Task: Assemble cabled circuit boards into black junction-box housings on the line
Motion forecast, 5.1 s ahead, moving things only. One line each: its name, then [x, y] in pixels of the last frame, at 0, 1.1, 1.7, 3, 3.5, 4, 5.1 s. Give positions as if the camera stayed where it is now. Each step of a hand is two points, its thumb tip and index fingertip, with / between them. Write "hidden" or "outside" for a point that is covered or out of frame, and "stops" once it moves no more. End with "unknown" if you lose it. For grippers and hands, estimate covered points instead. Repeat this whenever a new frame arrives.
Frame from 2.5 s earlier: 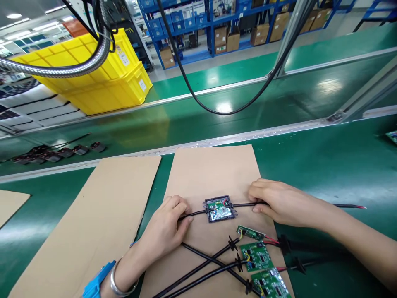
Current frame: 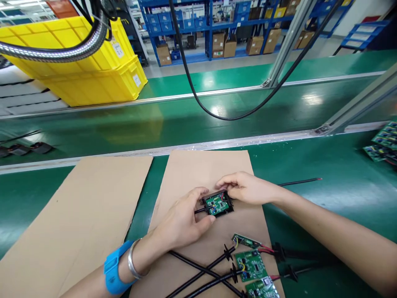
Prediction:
black housing with cabled circuit board: [218, 204] [215, 203] [217, 200] hidden hidden hidden [107, 152]
left hand: [209, 218]/[209, 193] [189, 213]/[190, 205] [221, 220]/[225, 199] unknown
right hand: [231, 192]/[215, 193] [252, 198]/[246, 198] [242, 202]/[235, 201] unknown

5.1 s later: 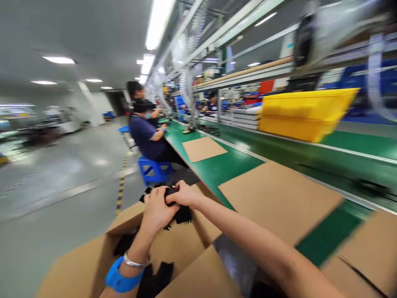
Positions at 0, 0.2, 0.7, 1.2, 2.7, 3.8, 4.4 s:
bunch of black plastic housings: [172, 204] [237, 183] [317, 203] [296, 195] [301, 197] stops
black plastic housing: hidden hidden [387, 239] outside outside outside outside
left hand: [178, 203]/[173, 191] [242, 189]/[236, 176] [323, 201]/[319, 192] [289, 170]/[286, 171] outside outside outside
right hand: [169, 198]/[176, 190] [232, 185]/[237, 176] [342, 197]/[355, 210] outside outside unknown

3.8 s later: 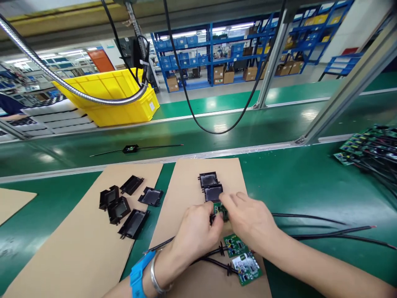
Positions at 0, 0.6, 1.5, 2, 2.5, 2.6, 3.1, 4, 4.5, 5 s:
green circuit board with cables: [220, 213] [215, 215] [215, 221] [213, 218] [213, 216] [214, 218] [218, 218] [221, 213] [219, 211] [220, 209]
black plastic housing: hidden [213, 213] [213, 214] [214, 214] [215, 215] [214, 215] [217, 214] [221, 210] [222, 210] [221, 206]
left hand: [217, 214]/[213, 223] [207, 224]/[209, 204] [208, 223]/[211, 210] [201, 212]/[203, 217] [195, 218]/[201, 221] [194, 216]/[200, 220] [201, 215]/[205, 212] [210, 224]/[222, 219] [214, 225]/[226, 209] [215, 229]/[223, 223]
right hand: [234, 209]/[225, 205] [219, 212]/[215, 208] [223, 215]/[215, 213] [222, 212]/[217, 214] [216, 211]/[219, 212] [210, 211]/[216, 208] [209, 213]/[210, 198] [232, 207]/[239, 216] [235, 209]/[236, 215] [234, 216]/[234, 220]

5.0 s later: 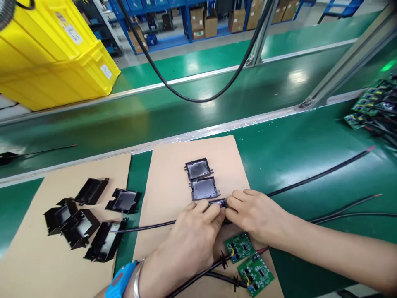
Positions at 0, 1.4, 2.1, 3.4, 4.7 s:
green circuit board with cables: [215, 207] [214, 203] [113, 133] stops
green circuit board with cables: [239, 247] [239, 247] [237, 247] [201, 210] [202, 212]
black plastic housing: [217, 208] [214, 203] [113, 133] stops
black plastic housing: [203, 189] [203, 189] [206, 190] [201, 216] [204, 216]
left hand: [212, 234]/[221, 224] [172, 206]/[176, 206] [203, 202]/[203, 196] [199, 226]/[195, 202] [179, 225]/[190, 224]
right hand: [233, 213]/[233, 218] [252, 182]/[246, 185] [253, 236]/[258, 238] [207, 206]/[205, 205] [205, 211]/[204, 210]

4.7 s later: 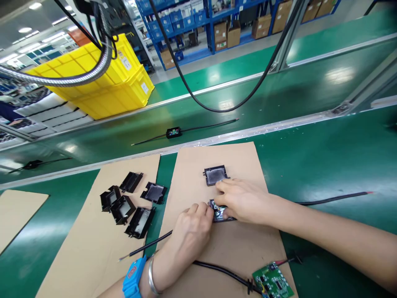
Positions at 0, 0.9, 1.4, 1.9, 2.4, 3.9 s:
green circuit board with cables: [220, 212] [230, 209] [227, 207] [224, 207] [226, 205] [232, 215]
black plastic housing: [221, 214] [230, 210] [228, 207] [225, 207] [227, 206] [232, 215]
left hand: [198, 219]/[208, 220] [223, 228]/[233, 217] [222, 225]/[231, 221] [218, 227]/[228, 222] [219, 229]/[230, 225] [205, 218]/[213, 199]
right hand: [222, 209]/[222, 209] [235, 225]/[226, 205] [250, 212]/[241, 196] [257, 204]/[247, 213] [251, 209]/[247, 215] [264, 206]/[256, 201]

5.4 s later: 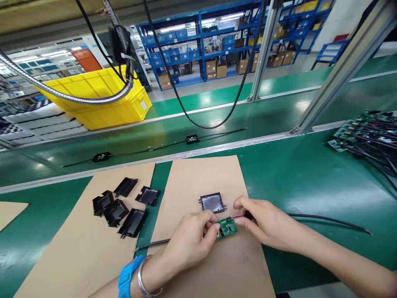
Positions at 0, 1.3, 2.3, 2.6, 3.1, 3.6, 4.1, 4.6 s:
green circuit board with cables: [226, 228] [213, 208] [210, 209] [209, 209] [212, 210] [213, 208] stops
left hand: [219, 229]/[218, 234] [206, 218]/[208, 197] [194, 207]/[198, 209] [190, 212]/[197, 212] [188, 213]/[195, 210] [189, 208]/[196, 201] [205, 214]/[217, 208] [205, 215]/[214, 215]
right hand: [240, 218]/[239, 215] [219, 202]/[217, 205] [209, 204]/[213, 206] [209, 205]/[213, 206] [205, 207]/[206, 196] [208, 206]/[211, 199] [235, 200]/[234, 206] [234, 199]/[229, 210]

